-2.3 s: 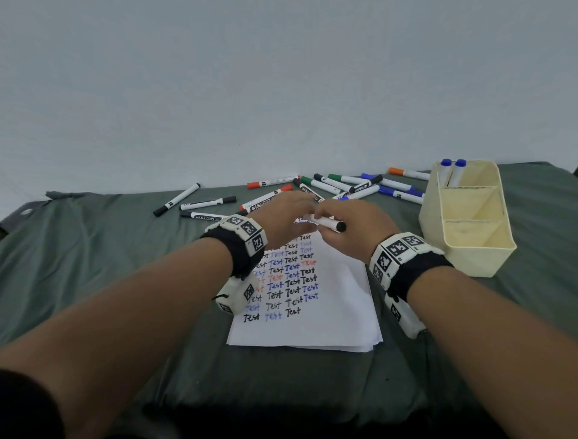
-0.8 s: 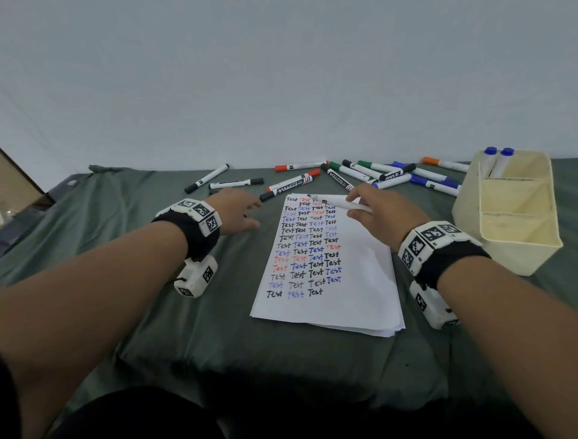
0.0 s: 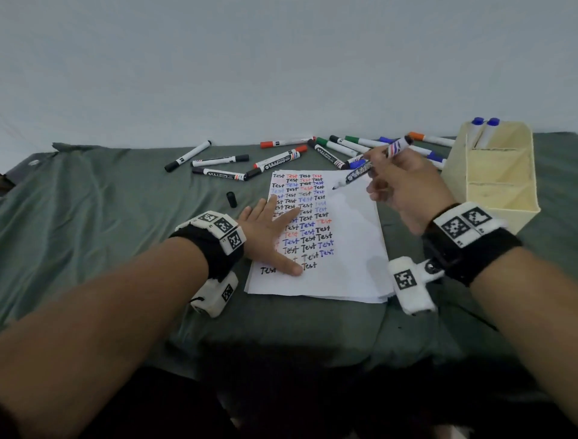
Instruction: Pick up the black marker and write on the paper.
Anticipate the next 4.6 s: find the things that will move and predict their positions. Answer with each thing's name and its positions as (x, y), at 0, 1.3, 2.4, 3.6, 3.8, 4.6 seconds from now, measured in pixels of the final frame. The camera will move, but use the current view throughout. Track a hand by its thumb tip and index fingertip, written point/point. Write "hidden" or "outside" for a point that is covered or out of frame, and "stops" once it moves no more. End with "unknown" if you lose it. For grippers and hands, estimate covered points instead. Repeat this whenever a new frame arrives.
black marker: (372, 163) (362, 226) (369, 225) (374, 222) (374, 216) (357, 208)
black marker cap: (231, 198) (231, 198) (231, 198) (231, 198) (231, 198) (286, 202)
left hand: (302, 271)/(297, 207) (304, 278)/(298, 205) (308, 255)/(297, 207) (308, 256)/(295, 207) (301, 235)/(294, 204) (278, 198)/(283, 200)
right hand: (372, 154)/(366, 159) (341, 235)/(352, 232) (347, 235)/(360, 231) (353, 225)/(369, 222) (356, 215)/(366, 214) (360, 211)/(348, 200)

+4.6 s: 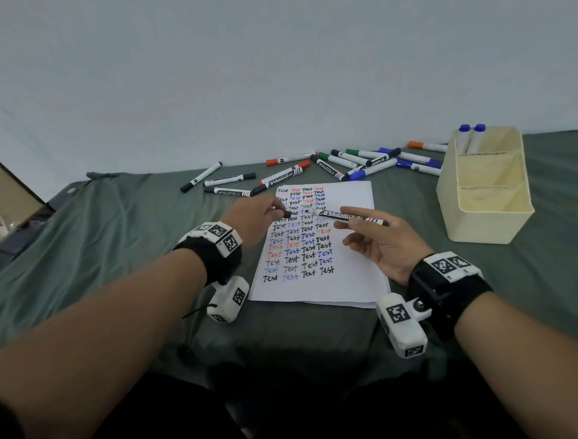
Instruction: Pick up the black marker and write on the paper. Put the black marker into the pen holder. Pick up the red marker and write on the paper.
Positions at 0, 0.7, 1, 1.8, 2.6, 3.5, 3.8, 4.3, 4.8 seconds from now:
black marker: (350, 217) (351, 215) (355, 215) (469, 67) (466, 126) stops
black marker: (277, 179) (277, 179) (277, 179) (277, 179) (277, 179) (277, 179) (285, 182) (307, 201) (322, 202)
black marker cap: (286, 215) (313, 210) (320, 211) (438, 116) hidden hidden hidden hidden hidden
black marker cap: hidden hidden hidden hidden hidden hidden (266, 190) (284, 198) (266, 200)
left hand: (279, 211)/(284, 213) (305, 201)/(311, 209) (312, 237)/(295, 199) (311, 248)/(295, 213) (308, 255)/(294, 211) (274, 188)/(262, 191) (266, 192)/(260, 187) (289, 202)/(292, 200) (311, 203)/(309, 208)
right hand: (352, 220)/(342, 210) (352, 215)/(342, 209) (357, 217)/(360, 213) (477, 47)/outside (380, 152)/(378, 123) (322, 232)/(327, 202) (321, 232)/(324, 204) (331, 210)/(326, 173) (330, 204)/(328, 204)

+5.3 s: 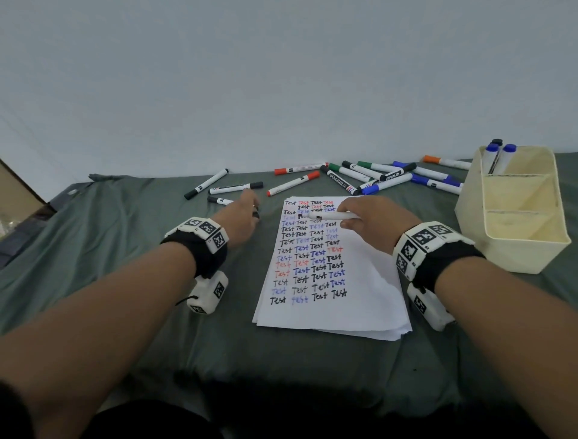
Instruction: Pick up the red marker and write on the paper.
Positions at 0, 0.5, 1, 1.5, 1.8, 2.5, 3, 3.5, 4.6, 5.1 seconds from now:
black marker: (331, 215) (331, 214) (334, 196) (383, 218) (373, 258) (374, 268) (374, 268) (379, 267) (385, 262) (385, 264)
black marker cap: (256, 214) (251, 221) stops
left hand: (255, 216)/(255, 205) (261, 227)/(263, 207) (308, 299)/(303, 240) stops
right hand: (341, 221)/(341, 219) (341, 218)/(342, 216) (347, 213)/(334, 201) (380, 218)/(364, 208) (358, 257)/(355, 259) (348, 280)/(358, 279) (347, 279)/(357, 278) (352, 279)/(362, 278) (358, 273)/(371, 274) (359, 276)/(375, 274)

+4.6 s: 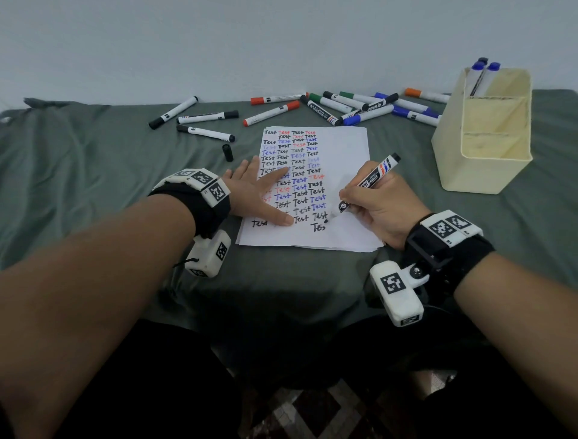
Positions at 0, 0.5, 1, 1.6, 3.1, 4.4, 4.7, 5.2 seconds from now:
black marker: (366, 185) (366, 186) (371, 173) (356, 167) (355, 165) (491, 56) (488, 65) (483, 80)
black marker cap: (228, 152) (228, 152) (228, 152) (229, 153) (318, 154) hidden hidden hidden
left hand: (294, 223)/(286, 169) (293, 223)/(286, 168) (293, 216)/(285, 169) (226, 155)/(232, 147) (316, 168)/(302, 143) (307, 195)/(288, 158) stops
right hand: (340, 196)/(353, 192) (340, 198)/(357, 193) (356, 169)/(359, 169) (355, 164)/(343, 158) (356, 166)/(346, 159) (503, 38)/(495, 23) (486, 43)/(483, 34) (316, 157)/(325, 124)

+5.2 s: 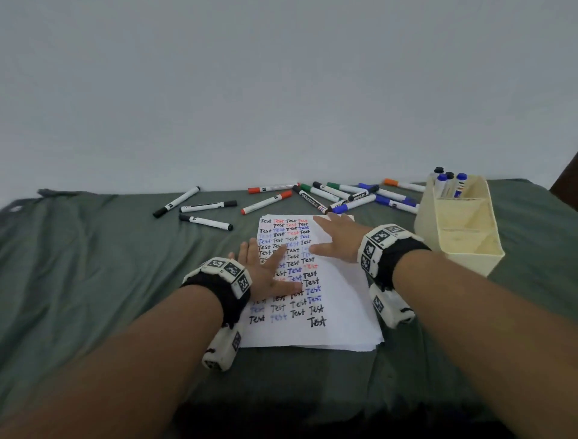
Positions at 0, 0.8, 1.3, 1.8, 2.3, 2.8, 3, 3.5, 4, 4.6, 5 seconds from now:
black marker: (206, 222) (209, 222) (242, 216) (308, 229) (302, 224) (308, 221) (314, 208) (329, 194) (345, 194) (341, 201) (342, 201)
left hand: (301, 288)/(283, 246) (197, 223)/(205, 210) (222, 218)/(221, 218) (297, 229)/(301, 222) (231, 225)/(231, 215) (216, 238)/(223, 220) (253, 228)/(249, 207) (299, 259)/(289, 224) stops
right hand: (309, 247)/(316, 215) (307, 259)/(315, 231) (305, 249)/(310, 216) (312, 234)/(318, 238) (313, 231)/(320, 233) (316, 227)/(323, 228) (323, 219)/(319, 209) (327, 219)/(315, 187) (329, 194)/(334, 194) (322, 206)/(327, 207) (322, 207)/(327, 210)

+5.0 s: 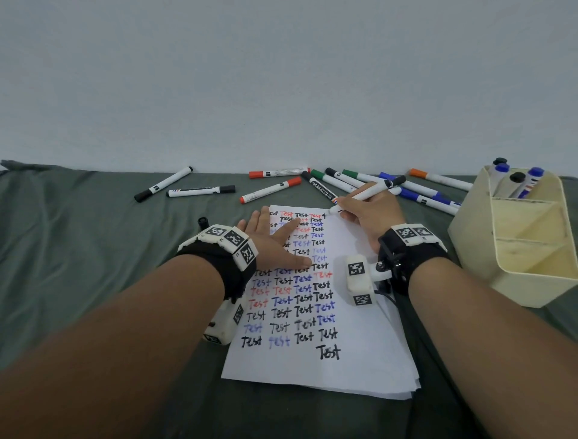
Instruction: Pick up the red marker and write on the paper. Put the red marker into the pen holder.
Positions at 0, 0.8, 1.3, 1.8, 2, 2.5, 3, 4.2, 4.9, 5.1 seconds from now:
black marker: (366, 195) (370, 195) (370, 195) (373, 194) (390, 199) (398, 236) (427, 210) (450, 197) outside (542, 143)
black marker cap: (203, 223) (203, 223) (203, 223) (203, 223) (203, 223) (203, 223) (224, 226) (378, 198) (547, 152) hidden
left hand: (311, 264)/(297, 219) (311, 265)/(297, 218) (311, 265)/(296, 219) (311, 265)/(296, 220) (310, 265)/(296, 219) (295, 217)/(279, 200) (218, 219)/(223, 218) (349, 207)/(341, 194) (311, 280)/(282, 232) (310, 280)/(281, 233)
right hand: (339, 199)/(345, 204) (348, 199)/(355, 201) (352, 199)/(355, 203) (356, 200)/(356, 203) (364, 196)/(370, 196) (389, 229)/(379, 228) (399, 206)/(396, 194) (424, 189)/(417, 190) (577, 91)/outside (529, 136)/(518, 135)

